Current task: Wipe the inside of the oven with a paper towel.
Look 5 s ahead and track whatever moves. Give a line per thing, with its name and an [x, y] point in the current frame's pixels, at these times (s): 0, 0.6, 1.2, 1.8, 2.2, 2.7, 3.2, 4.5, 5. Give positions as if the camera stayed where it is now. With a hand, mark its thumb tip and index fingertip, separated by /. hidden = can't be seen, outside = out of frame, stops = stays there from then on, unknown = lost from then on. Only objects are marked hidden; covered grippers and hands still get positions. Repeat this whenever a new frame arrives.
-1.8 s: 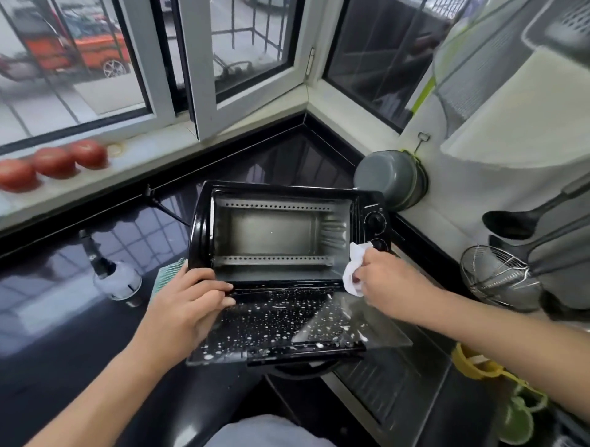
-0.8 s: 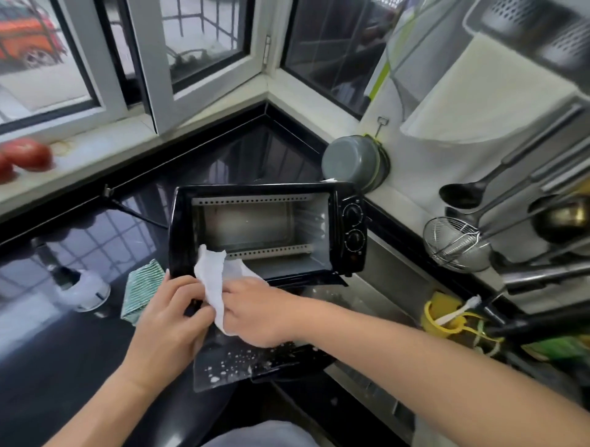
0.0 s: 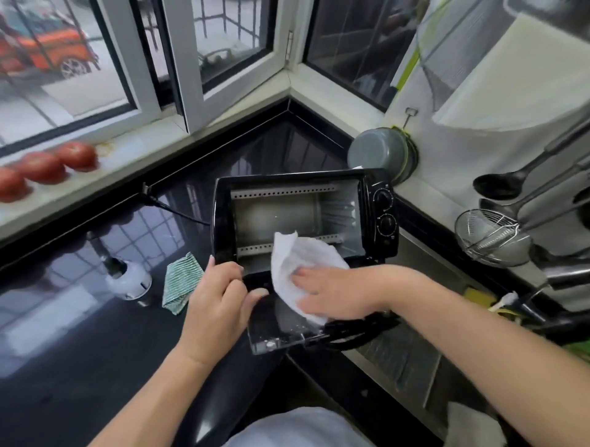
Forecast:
white paper towel: [301, 268] [271, 261] [416, 250] [365, 264] [256, 293] [382, 278] [406, 263] [326, 247] [325, 247]
black toaster oven: [304, 224] [298, 207] [302, 218] [306, 220] [307, 214] [307, 221] [307, 226] stops
left hand: [254, 279]/[235, 294] [238, 272]/[245, 256] [248, 270]/[244, 271] [247, 275]/[243, 275] [243, 275]/[240, 268] [252, 271]/[246, 273] [244, 285]/[251, 279] [240, 288]/[250, 282] [245, 287]/[251, 280]
right hand: [300, 301]/[300, 301] [270, 309]/[280, 319] [445, 249]/[432, 260] [366, 285]/[361, 295] [260, 340]/[223, 331] [388, 286]/[369, 276] [390, 226]/[386, 238] [351, 267]/[337, 265] [354, 256]/[336, 251]

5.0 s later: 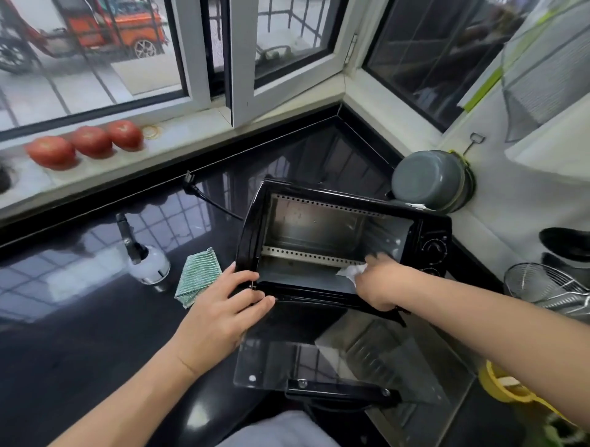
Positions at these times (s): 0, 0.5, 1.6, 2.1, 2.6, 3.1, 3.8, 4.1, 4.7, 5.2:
white paper towel: [351, 272] [347, 270] [363, 270] [436, 250] [359, 294] [343, 240] [329, 257] [284, 255] [285, 242] [268, 237]
black toaster oven: [341, 250] [338, 243] [349, 250] [342, 251] [344, 247] [349, 249] [355, 248] [357, 247] [360, 243] [354, 243]
left hand: [258, 302]/[266, 295] [257, 296]/[267, 292] [271, 303]/[277, 300] [267, 306]/[279, 301] [270, 306]/[280, 301] [270, 303]/[278, 301] [276, 298]/[276, 298] [275, 302]/[273, 303] [272, 309]/[283, 300] [256, 303]/[276, 292]
right hand: [382, 289]/[362, 277] [362, 266]/[358, 266] [394, 282]/[375, 270] [459, 252]/[474, 271] [381, 303]/[369, 309] [366, 262]/[346, 244] [320, 248]/[326, 242] [281, 242]/[270, 248] [283, 227]/[281, 227] [273, 242]/[271, 238]

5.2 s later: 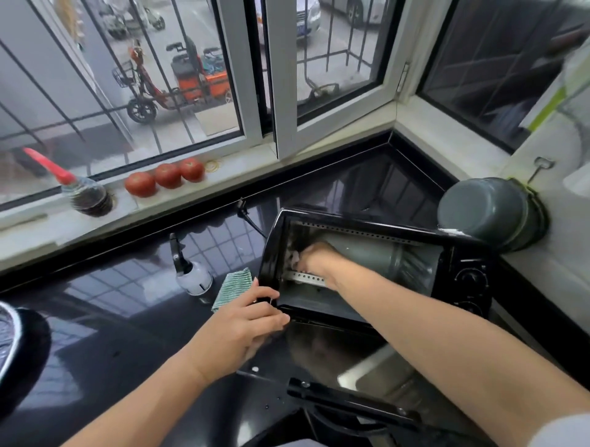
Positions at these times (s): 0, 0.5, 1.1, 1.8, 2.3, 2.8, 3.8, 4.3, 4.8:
white paper towel: [294, 262] [294, 267] [284, 299] [371, 321] [358, 266] [351, 273] [330, 271] hidden hidden
black toaster oven: [372, 276] [373, 271] [371, 274] [369, 281] [363, 266] [364, 256] [367, 265] [365, 260] [364, 259]
left hand: [268, 325]/[286, 317] [271, 324]/[285, 318] [272, 324]/[283, 320] [274, 331]/[283, 328] [280, 328]/[293, 315] [273, 313]/[301, 302] [277, 299]/[328, 305] [275, 296]/[329, 298] [278, 298]/[328, 299]
right hand: [297, 267]/[297, 263] [300, 271]/[290, 270] [294, 307]/[284, 301] [390, 319]/[391, 326] [368, 268]/[368, 259] [359, 276]/[363, 279] [338, 272]/[340, 272] [357, 274]/[361, 280] [310, 246]/[303, 238]

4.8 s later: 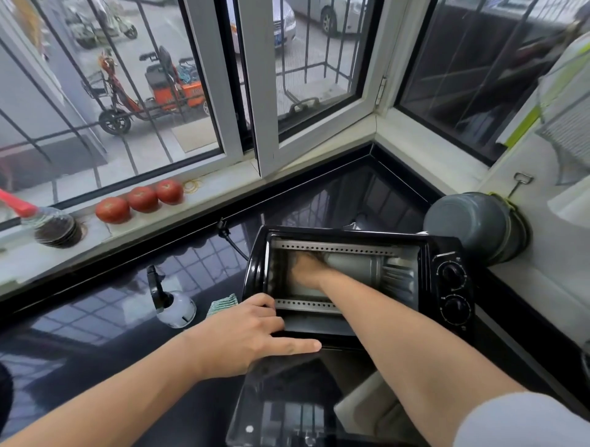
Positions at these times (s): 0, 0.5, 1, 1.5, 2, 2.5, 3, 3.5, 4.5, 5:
white paper towel: hidden hidden [340, 259] [338, 277] [335, 297] [332, 318] [293, 314] [291, 296] [375, 312] [380, 308]
black toaster oven: [356, 288] [357, 284] [357, 284] [357, 287] [356, 287] [354, 301] [357, 304] [357, 300] stops
left hand: [268, 335]/[321, 334] [273, 334]/[321, 328] [278, 338]/[321, 327] [280, 334]/[318, 331] [257, 347]/[316, 335] [264, 356]/[320, 348] [271, 355]/[321, 350] [267, 356]/[319, 347] [271, 356]/[322, 345] [274, 357]/[320, 338]
right hand: [298, 269]/[290, 259] [287, 271]/[282, 264] [342, 277]/[344, 250] [349, 274]/[351, 254] [347, 290]/[350, 287] [308, 281]/[316, 304] [287, 306]/[283, 309] [290, 296]/[280, 290] [339, 293]/[364, 306] [343, 301]/[355, 296]

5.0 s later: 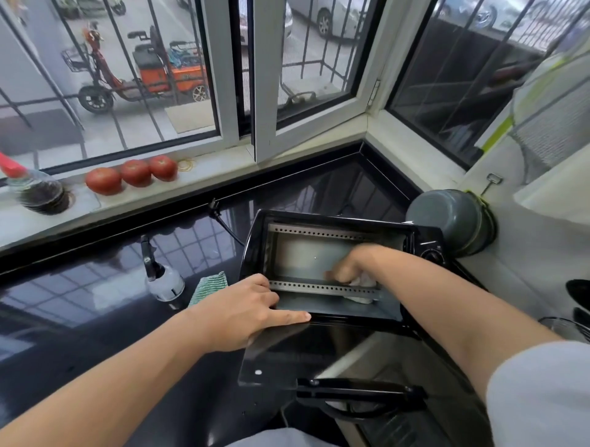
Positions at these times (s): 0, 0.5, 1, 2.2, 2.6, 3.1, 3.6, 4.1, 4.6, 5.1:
white paper towel: [362, 289] [358, 289] hidden [366, 257] [340, 287] [352, 283] [332, 268] [305, 267] [308, 255] [311, 244]
black toaster oven: [343, 270] [341, 265] [342, 268] [335, 264] [336, 263] [341, 254] [333, 247] [331, 247] [333, 244] [330, 242]
left hand: [268, 319]/[310, 306] [270, 309]/[308, 297] [260, 318]/[305, 305] [276, 312]/[311, 300] [275, 310]/[307, 302] [277, 284]/[314, 278] [256, 273]/[293, 267] [263, 279]/[292, 266] [268, 280]/[289, 269] [270, 274]/[290, 267]
right hand: [329, 282]/[339, 279] [326, 284]/[335, 278] [352, 278]/[351, 279] [383, 297]/[391, 290] [345, 288]/[342, 284] [370, 284]/[372, 286] [341, 270]/[337, 262] [309, 275]/[311, 278] [278, 260]/[268, 251] [320, 266]/[313, 251]

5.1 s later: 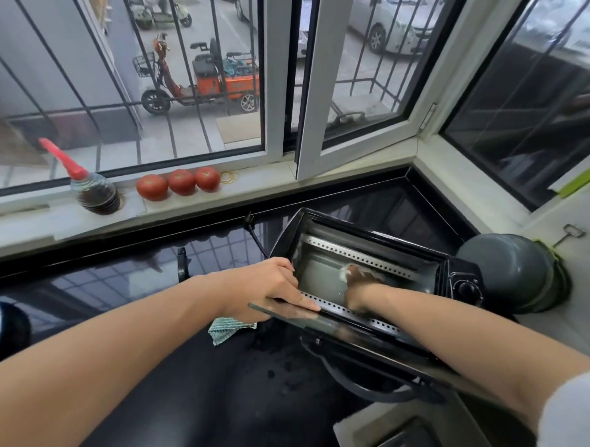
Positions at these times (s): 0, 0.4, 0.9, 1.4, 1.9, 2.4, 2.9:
white paper towel: [345, 274] [332, 269] [315, 262] [313, 267] [310, 273] [307, 278] [304, 255]
black toaster oven: [371, 283] [368, 284] [368, 280] [369, 286] [374, 296] stops
left hand: [301, 308]/[323, 305] [295, 314]/[321, 311] [291, 311]/[322, 308] [304, 306]/[326, 311] [280, 322]/[320, 323] [280, 325]/[320, 328] [265, 313]/[317, 319]
right hand: [353, 300]/[346, 281] [364, 302]/[367, 295] [328, 286]/[321, 262] [391, 319]/[386, 317] [303, 302]/[298, 307] [303, 265]/[301, 262] [303, 246]/[283, 256]

